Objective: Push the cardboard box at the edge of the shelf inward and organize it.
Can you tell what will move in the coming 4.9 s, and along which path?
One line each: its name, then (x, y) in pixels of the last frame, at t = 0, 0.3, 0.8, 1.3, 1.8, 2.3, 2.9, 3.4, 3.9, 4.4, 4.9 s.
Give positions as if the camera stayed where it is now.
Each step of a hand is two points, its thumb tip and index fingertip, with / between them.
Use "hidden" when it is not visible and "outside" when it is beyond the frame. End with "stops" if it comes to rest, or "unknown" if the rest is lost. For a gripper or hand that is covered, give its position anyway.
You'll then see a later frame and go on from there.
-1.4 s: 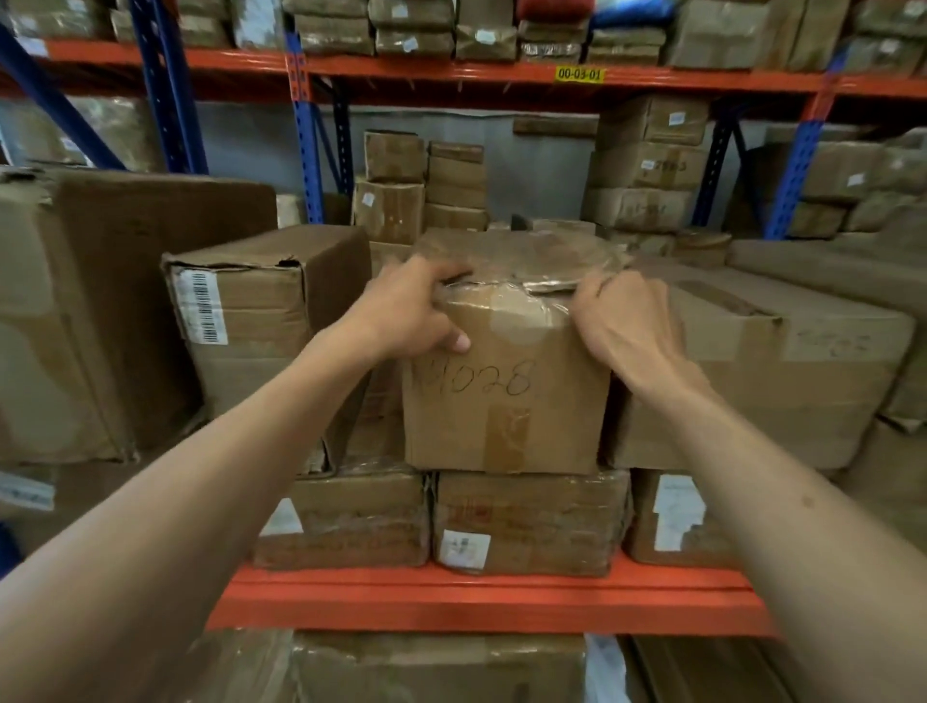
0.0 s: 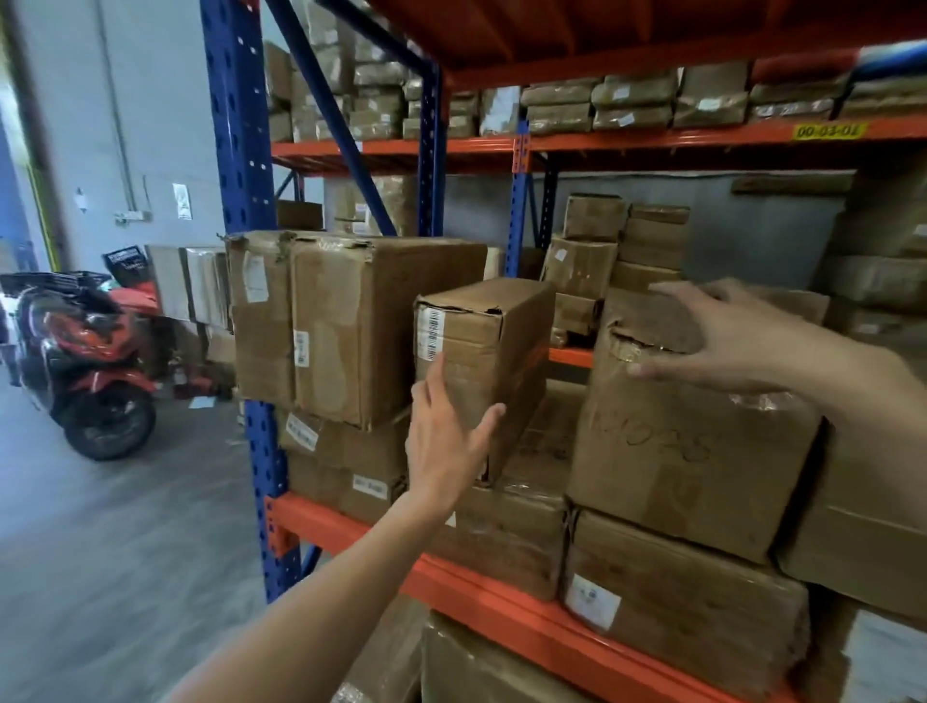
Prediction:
narrow cardboard box with large barcode label: (482, 362) (452, 379) (445, 374) (469, 368) (471, 399) (476, 419) (476, 417) (472, 431) stops
cardboard box with pale patch and small barcode: (369, 326) (369, 326) (369, 326) (369, 326) (369, 326) (369, 326) (369, 326) (364, 334) (386, 334) (409, 330) (496, 346)
left hand: (503, 405)/(436, 350) (467, 433)/(410, 388) (465, 441)/(439, 397) (477, 430)/(464, 385) (447, 431)/(445, 368) (440, 443)/(452, 375) (423, 442)/(431, 394) (321, 377)/(279, 380) (362, 385)/(298, 354) (372, 371)/(349, 337) (435, 374)/(442, 302)
right hand: (627, 372)/(649, 282) (483, 366)/(472, 280) (433, 362)/(435, 290) (477, 348)/(499, 284) (494, 411)/(550, 368) (504, 445)/(535, 393) (482, 421)/(526, 380) (275, 260)/(341, 227) (299, 256)/(347, 225) (357, 225)/(393, 258) (529, 315)/(554, 323)

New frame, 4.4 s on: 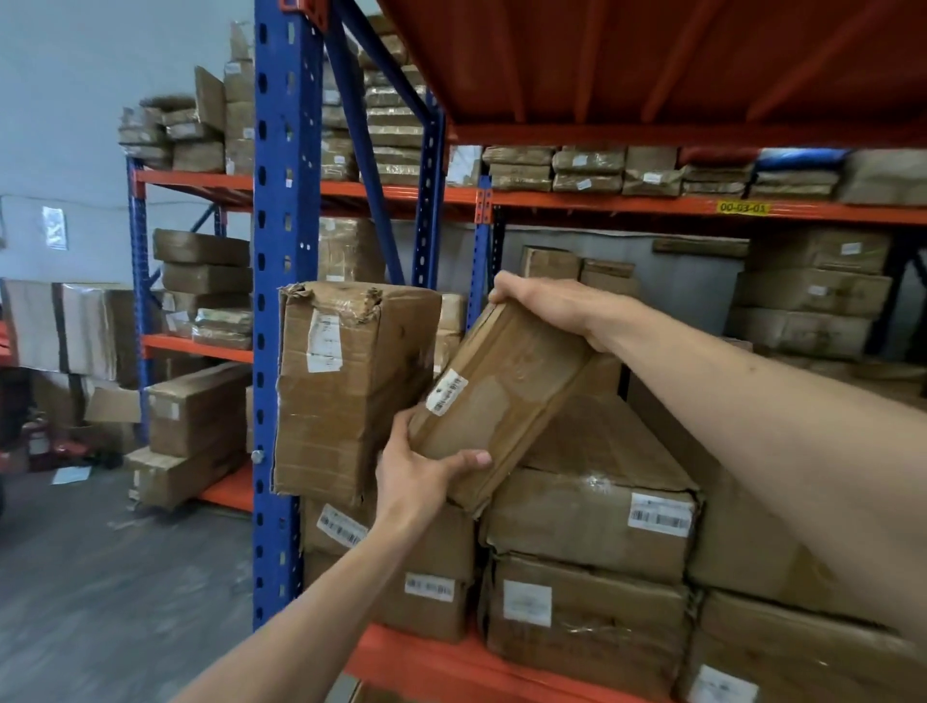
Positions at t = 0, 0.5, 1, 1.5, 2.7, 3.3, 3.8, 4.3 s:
cardboard box with pale patch and small barcode: (500, 399) (604, 413) (605, 413) (601, 411) (571, 408) stops
worn cardboard box with torn white label: (345, 388) (345, 388) (345, 388) (345, 388) (345, 395) (370, 388) (381, 432) (393, 428)
left hand: (494, 455)/(434, 410) (555, 451)/(542, 367) (560, 446)/(554, 368) (559, 449)/(515, 343) (345, 458)/(330, 424) (339, 428)/(334, 364) (322, 453)/(342, 386) (334, 468)/(354, 395)
right hand: (484, 285)/(500, 320) (667, 384)/(676, 389) (654, 447)/(643, 368) (648, 437)/(641, 370) (322, 359)/(329, 286) (395, 351)/(437, 308) (403, 457)/(443, 386) (430, 490)/(446, 395)

